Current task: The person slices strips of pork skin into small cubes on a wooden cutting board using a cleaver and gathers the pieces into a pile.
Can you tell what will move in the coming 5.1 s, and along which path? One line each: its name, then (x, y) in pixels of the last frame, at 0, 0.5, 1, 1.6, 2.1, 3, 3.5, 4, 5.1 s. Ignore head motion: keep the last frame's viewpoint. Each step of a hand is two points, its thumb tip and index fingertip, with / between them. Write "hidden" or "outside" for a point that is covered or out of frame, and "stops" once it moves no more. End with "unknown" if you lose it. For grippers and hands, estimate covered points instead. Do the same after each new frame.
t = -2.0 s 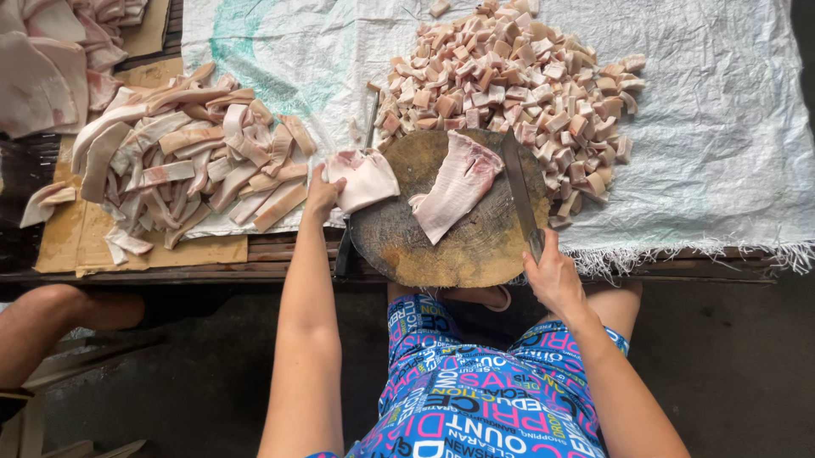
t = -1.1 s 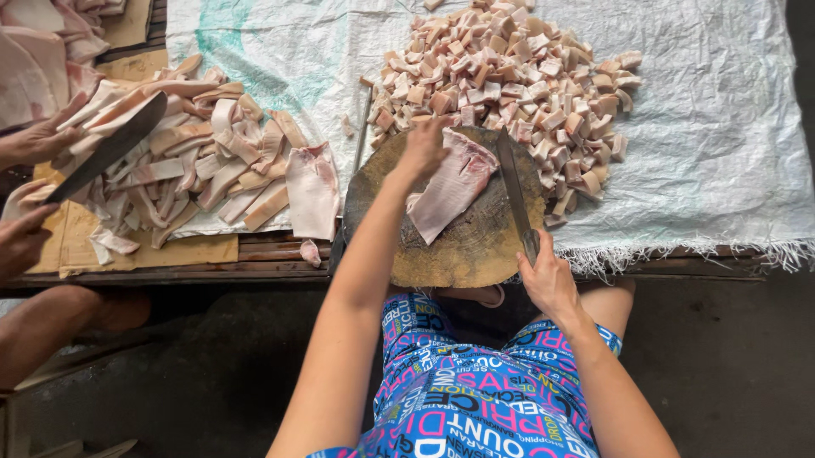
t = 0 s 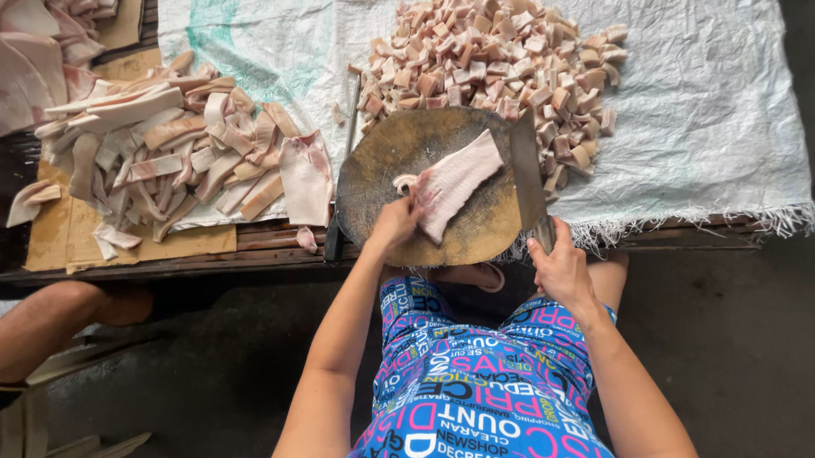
cleaver: (530, 178) (507, 197) (515, 191) (477, 190) (464, 198) (423, 135) (494, 148) (527, 175) (499, 198)
long pink slab of pork skin with red patch: (456, 182) (450, 186) (451, 183) (420, 192) (395, 197) (399, 205) (404, 193) stops
tapered strip of pork skin: hidden hidden hidden hidden hidden (445, 146) (486, 177) (494, 160) (485, 165)
left hand: (425, 208)/(416, 201) (407, 184)/(403, 178) (424, 198)/(397, 184) (396, 181)/(383, 165) (440, 172)/(440, 162) (446, 182)/(444, 169) (446, 200)/(438, 155) (480, 172)/(490, 160) (474, 166)/(475, 164)
right hand: (529, 242)/(551, 217) (515, 255)/(533, 229) (523, 249)/(541, 225) (495, 247)/(506, 224) (484, 249)/(499, 228) (451, 186)/(461, 160) (519, 219)/(529, 200) (531, 237)/(548, 221) (515, 257)/(532, 236)

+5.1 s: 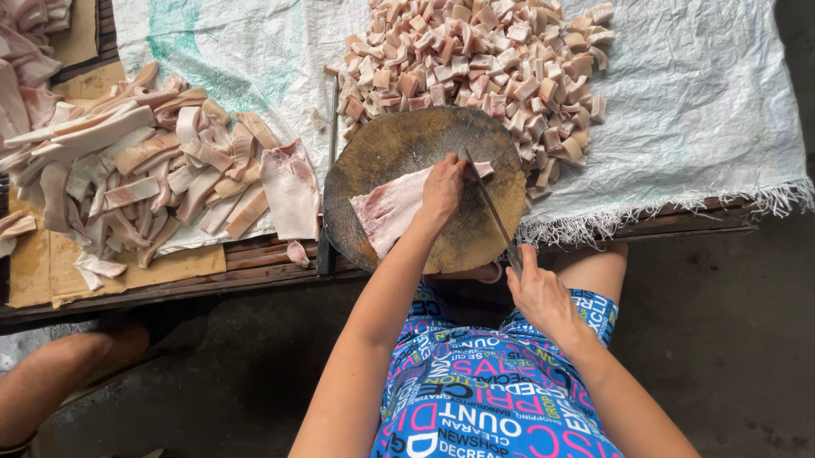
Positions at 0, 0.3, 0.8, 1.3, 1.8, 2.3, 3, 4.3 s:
cleaver: (490, 209) (485, 184) (475, 144) (524, 177) (528, 175) (444, 211) (428, 182) (464, 228)
long pink slab of pork skin with red patch: (391, 207) (391, 207) (391, 207) (391, 207) (391, 207) (395, 203) (378, 210) (370, 213)
tapered strip of pork skin: (474, 170) (472, 175) (455, 176) (472, 157) hidden hidden hidden hidden
left hand: (463, 173)/(464, 170) (462, 178)/(467, 171) (438, 179)/(438, 149) (473, 169)/(466, 135) (483, 103)/(472, 77) (431, 210)/(416, 172) (434, 205)/(422, 176) (431, 210)/(418, 185)
right hand: (511, 270)/(527, 246) (504, 242)/(518, 225) (494, 203)/(508, 180) (527, 242)/(542, 224) (532, 241)/(547, 228) (468, 269)/(480, 249) (451, 230)/(465, 212) (500, 283)/(508, 258)

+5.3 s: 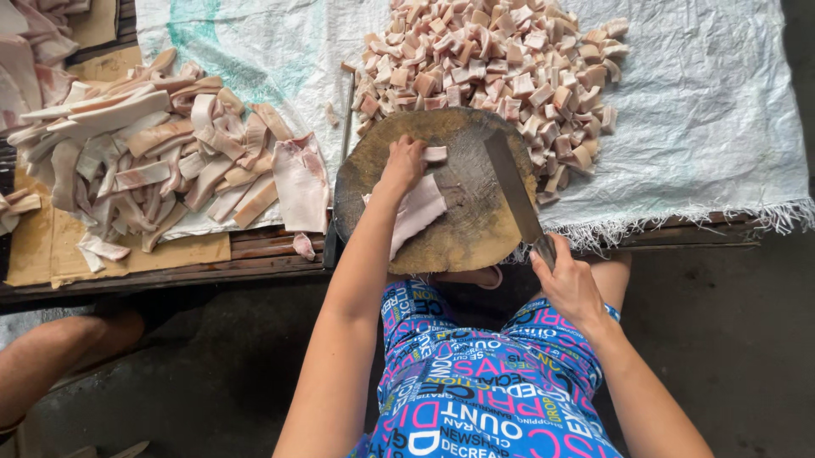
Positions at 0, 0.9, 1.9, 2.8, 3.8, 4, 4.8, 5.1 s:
cleaver: (514, 191) (473, 176) (529, 181) (527, 177) (488, 185) (482, 163) (506, 109) (499, 199)
long pink slab of pork skin with red patch: (413, 211) (413, 211) (413, 211) (454, 192) (447, 184) stops
short strip of pork skin: (432, 154) (471, 166) (478, 148) hidden hidden hidden hidden hidden
left hand: (423, 160)/(425, 139) (458, 182)/(461, 176) (477, 143)/(475, 131) (459, 173)/(460, 168) (470, 164)/(467, 159) (470, 166)/(468, 157) (480, 196)/(468, 168) (476, 191)/(472, 173)
right hand: (533, 256)/(547, 234) (491, 232)/(508, 219) (531, 245)/(547, 231) (529, 241)/(544, 229) (507, 243)/(524, 228) (499, 220)/(516, 205) (518, 184)/(534, 163) (527, 254)/(538, 231)

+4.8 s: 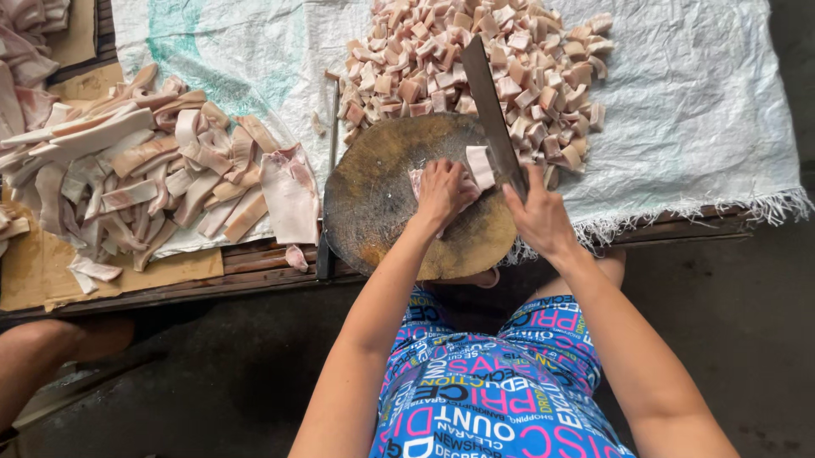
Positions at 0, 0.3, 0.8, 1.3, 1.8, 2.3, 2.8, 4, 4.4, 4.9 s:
cleaver: (492, 112) (490, 202) (475, 185) (526, 200) (508, 206) (504, 218) (482, 177) (529, 192) (517, 197) (500, 191)
long pink slab of pork skin with red patch: (439, 190) (435, 188) (428, 200) (411, 187) (411, 187) (411, 187) (411, 187) (411, 187) (426, 192) (439, 179)
left hand: (472, 199)/(460, 171) (469, 193)/(463, 176) (460, 190)/(450, 177) (473, 179)/(472, 157) (462, 164)/(461, 147) (471, 178)/(473, 174) (470, 181)/(476, 173) (510, 98)/(489, 70) (413, 195)/(389, 190) (427, 165)/(419, 147)
right hand: (508, 187)/(523, 165) (520, 257)/(531, 232) (498, 237)/(510, 213) (536, 263)/(552, 244) (523, 268)/(535, 247) (527, 279)/(540, 257) (504, 237)/(519, 217) (529, 257)/(547, 240) (527, 255)/(543, 236) (521, 254)/(534, 233)

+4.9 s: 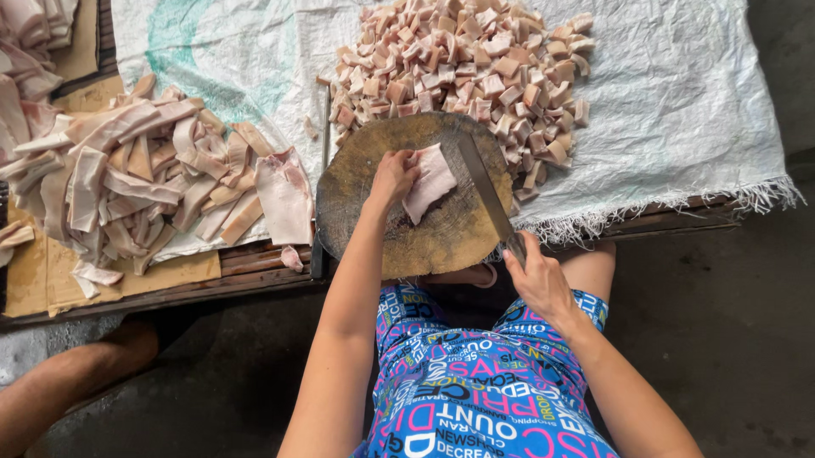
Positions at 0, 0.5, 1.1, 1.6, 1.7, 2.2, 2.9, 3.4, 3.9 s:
cleaver: (486, 191) (453, 200) (434, 155) (455, 109) (461, 138) (468, 212) (465, 195) (489, 192) (475, 190)
long pink slab of pork skin with red patch: (429, 182) (436, 192) (439, 199) (432, 195) (430, 193) (429, 203) (418, 196) (402, 187) (402, 187)
short strip of pork skin: hidden hidden hidden hidden hidden (432, 161) (432, 161) (458, 167) (467, 165)
left hand: (417, 169)/(409, 151) (428, 177)/(425, 167) (435, 181)/(436, 174) (426, 181)/(424, 166) (428, 181)/(423, 171) (421, 190)/(432, 181) (408, 175)/(408, 157) (451, 183)/(447, 172) (445, 176)/(450, 172)
right hand: (508, 252)/(520, 231) (477, 255)/(490, 235) (458, 206)/(473, 185) (474, 173)/(489, 151) (489, 200)/(501, 178) (507, 265)/(515, 235) (490, 247)/(499, 223) (506, 250)/(518, 231) (499, 245)/(512, 226)

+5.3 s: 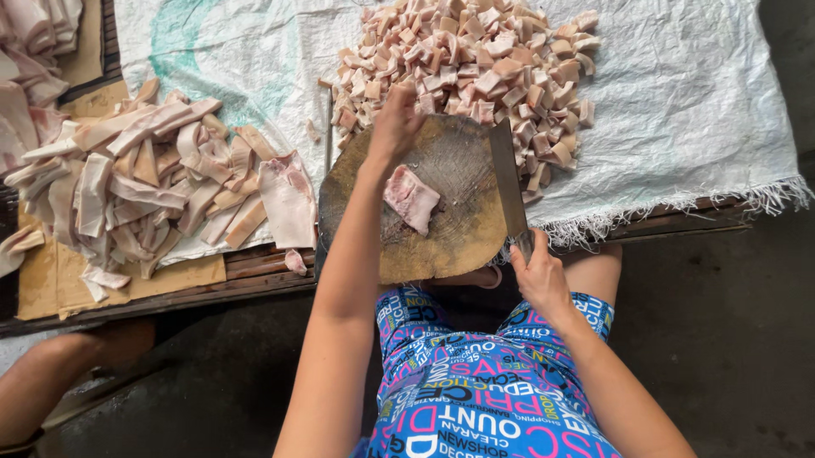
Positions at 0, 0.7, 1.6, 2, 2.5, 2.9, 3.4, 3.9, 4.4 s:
cleaver: (508, 182) (468, 203) (464, 215) (454, 193) (428, 139) (457, 113) (462, 212) (434, 169) (504, 224)
long pink slab of pork skin with red patch: (411, 198) (442, 191) (446, 193) (448, 197) (447, 201) (437, 193) (440, 197) (442, 210) (414, 201)
left hand: (429, 115)/(419, 97) (433, 177)/(427, 155) (433, 175)/(433, 169) (432, 173)/(432, 172) (437, 180)/(437, 173) (416, 179)/(421, 171) (430, 191)/(433, 176) (437, 210)/(443, 192) (435, 171)/(459, 148)
right hand: (514, 244)/(531, 227) (492, 259)/(502, 236) (487, 272)/(499, 249) (483, 251)/(495, 230) (458, 194)/(471, 176) (482, 182)/(496, 159) (493, 271)/(502, 250) (468, 230)/(478, 208) (531, 288)/(542, 265)

